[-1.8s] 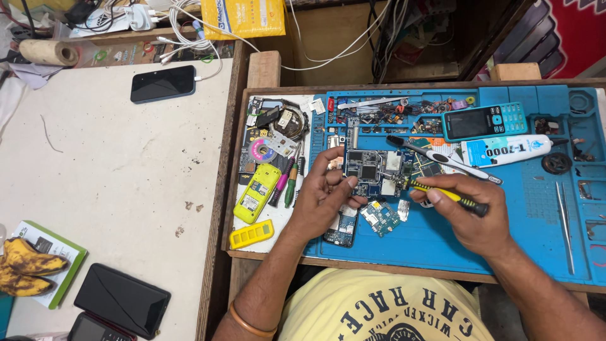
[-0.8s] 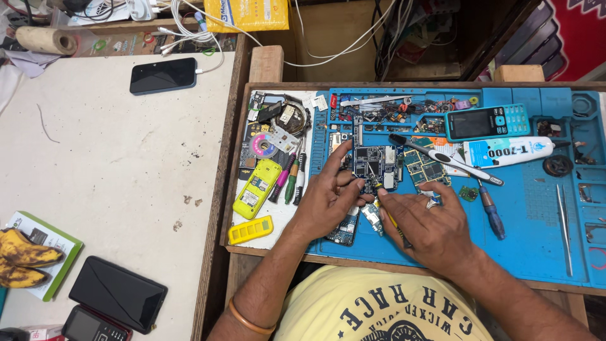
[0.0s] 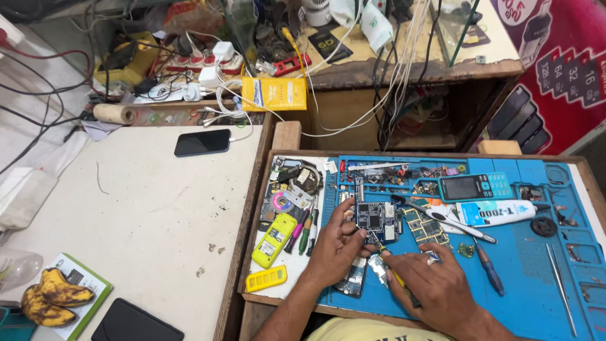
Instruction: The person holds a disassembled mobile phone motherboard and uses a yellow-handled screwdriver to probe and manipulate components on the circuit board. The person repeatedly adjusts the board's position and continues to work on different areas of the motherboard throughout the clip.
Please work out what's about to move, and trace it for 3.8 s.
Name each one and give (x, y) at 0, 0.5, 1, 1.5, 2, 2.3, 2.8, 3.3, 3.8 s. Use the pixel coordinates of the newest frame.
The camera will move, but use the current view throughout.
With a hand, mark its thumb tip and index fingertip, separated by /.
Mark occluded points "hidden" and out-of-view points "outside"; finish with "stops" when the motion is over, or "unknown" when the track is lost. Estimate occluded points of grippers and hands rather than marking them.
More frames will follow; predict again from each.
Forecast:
blue motherboard: (378, 221) (376, 221) (368, 222) (359, 216) (358, 223) (370, 226) (381, 245) (383, 252) (380, 256)
yellow and black screwdriver: (395, 274) (414, 274) (411, 273) (425, 265) (424, 264) (423, 259) (427, 249) (426, 251) (424, 256)
left hand: (363, 232)/(354, 200) (359, 234)/(348, 198) (357, 234)/(351, 209) (345, 223)/(339, 206) (351, 226)/(343, 208) (360, 235)/(353, 213) (366, 250)/(353, 203) (368, 251)/(357, 206) (360, 235)/(360, 210)
right hand: (392, 275)/(386, 258) (404, 276)/(397, 257) (402, 277)/(394, 260) (412, 267)/(410, 250) (410, 268)/(408, 247) (408, 267)/(408, 244) (401, 283)/(417, 228) (399, 292)/(412, 232) (396, 298)/(407, 242)

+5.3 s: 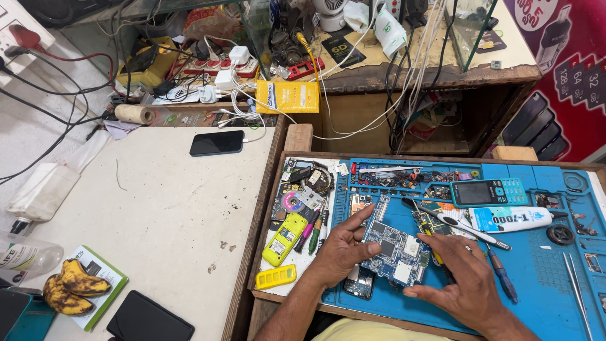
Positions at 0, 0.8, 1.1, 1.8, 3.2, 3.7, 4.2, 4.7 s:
blue motherboard: (396, 253) (396, 251) (399, 251) (359, 214) (375, 232) (378, 213) (387, 220) (394, 231)
yellow and black screwdriver: (435, 252) (435, 256) (430, 250) (440, 272) (435, 277) (459, 263) (445, 266) (445, 263)
left hand: (379, 246)/(375, 207) (382, 240)/(370, 205) (421, 295)/(383, 208) (324, 199)/(386, 191) (380, 222)/(376, 196) (367, 204)/(366, 193) (379, 211)/(388, 201) (387, 219)/(397, 212)
right hand: (408, 296)/(424, 237) (404, 288)/(422, 236) (406, 287)/(423, 250) (423, 274)/(424, 251) (422, 280)/(419, 262) (449, 261)/(446, 239) (433, 266)/(431, 242) (432, 264)/(431, 240)

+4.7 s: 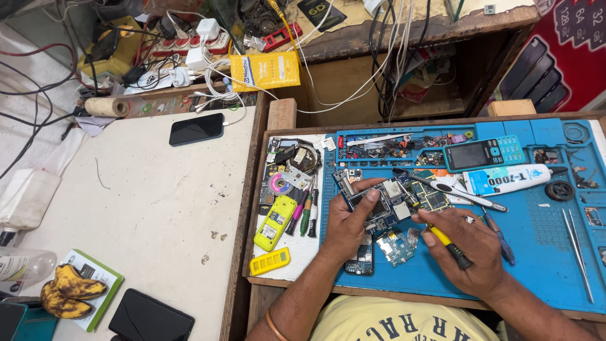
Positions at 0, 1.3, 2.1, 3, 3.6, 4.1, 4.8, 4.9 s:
blue motherboard: (384, 205) (373, 196) (363, 191) (366, 190) (370, 197) (371, 195) (379, 203) (383, 205)
yellow and black screwdriver: (438, 233) (429, 232) (433, 236) (419, 248) (427, 236) (427, 237) (414, 248) (416, 249)
left hand: (376, 193)/(387, 184) (357, 183)/(368, 174) (343, 178)/(354, 170) (345, 179)/(358, 170) (356, 182)/(366, 174) (350, 181)/(368, 176) (355, 182)/(380, 182) (359, 184)/(384, 185)
right hand: (426, 235)/(422, 210) (420, 236)/(415, 212) (427, 236)/(418, 217) (412, 250)/(404, 232) (417, 237)/(410, 216) (417, 237)/(411, 216) (409, 255)/(401, 235) (410, 254)/(401, 234)

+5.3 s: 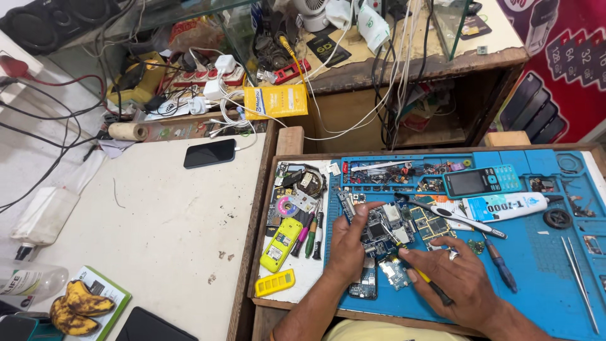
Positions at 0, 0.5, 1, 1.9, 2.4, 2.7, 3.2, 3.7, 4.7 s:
blue motherboard: (383, 227) (382, 212) (390, 201) (395, 206) (401, 207) (402, 210) (389, 211) (404, 245) (408, 240)
yellow and black screwdriver: (419, 271) (423, 264) (428, 257) (419, 261) (427, 259) (437, 253) (466, 259) (451, 233) (459, 231)
left hand: (363, 207)/(385, 207) (375, 208)/(388, 211) (379, 211)/(384, 223) (373, 211)/(390, 214) (383, 217)/(394, 207) (386, 219)/(397, 205) (362, 202)/(376, 210) (372, 213)/(396, 231) (373, 211)/(395, 218)
right hand: (410, 274)/(402, 250) (416, 268)/(409, 246) (420, 262)/(416, 239) (415, 268)/(408, 244) (419, 263)/(412, 239) (428, 257)/(424, 234) (450, 254)/(441, 240) (435, 247)/(435, 220) (441, 243)/(442, 219)

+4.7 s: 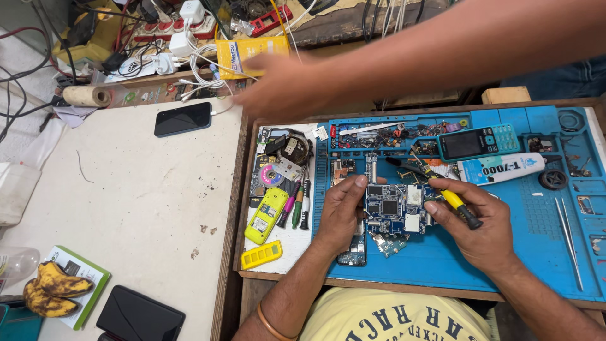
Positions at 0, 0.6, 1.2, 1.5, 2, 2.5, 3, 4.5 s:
blue motherboard: (398, 208) (400, 207) (394, 199) (395, 199) (396, 200) (397, 197) (416, 178) (413, 177)
yellow and black screwdriver: (450, 196) (451, 197) (449, 198) (450, 198) (452, 198) (443, 203) (466, 192) (467, 191)
left hand: (362, 179)/(384, 186) (378, 191)/(383, 177) (373, 187)/(374, 171) (373, 188)/(373, 171) (377, 188)/(377, 169) (378, 185)/(379, 166) (388, 196)/(388, 180) (382, 193)/(388, 183)
right hand: (431, 209)/(433, 185) (435, 208)/(436, 183) (435, 208)/(430, 185) (431, 209)/(428, 190) (433, 208)/(433, 192) (428, 207)/(425, 203) (447, 192)/(444, 189) (452, 192)/(444, 181)

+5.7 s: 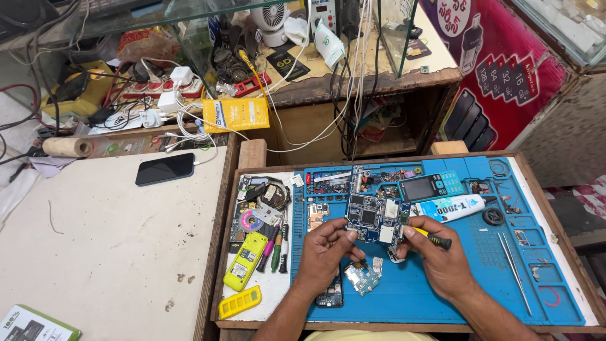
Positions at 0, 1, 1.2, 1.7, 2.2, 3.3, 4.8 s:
blue motherboard: (376, 219) (377, 220) (379, 220) (376, 235) (341, 210) (339, 210) (341, 219)
yellow and black screwdriver: (419, 233) (422, 232) (424, 233) (423, 237) (419, 267) (394, 266) (412, 259)
left hand: (351, 234)/(350, 219) (355, 239)/(353, 241) (356, 239)/(358, 236) (349, 227)/(359, 232) (331, 219)/(342, 219) (335, 220)/(333, 210) (335, 222)/(338, 219)
right hand: (409, 231)/(399, 228) (407, 233)/(403, 230) (410, 231)/(405, 227) (408, 236)/(402, 233) (406, 266)/(397, 246) (386, 271)/(377, 250) (401, 260)/(396, 239)

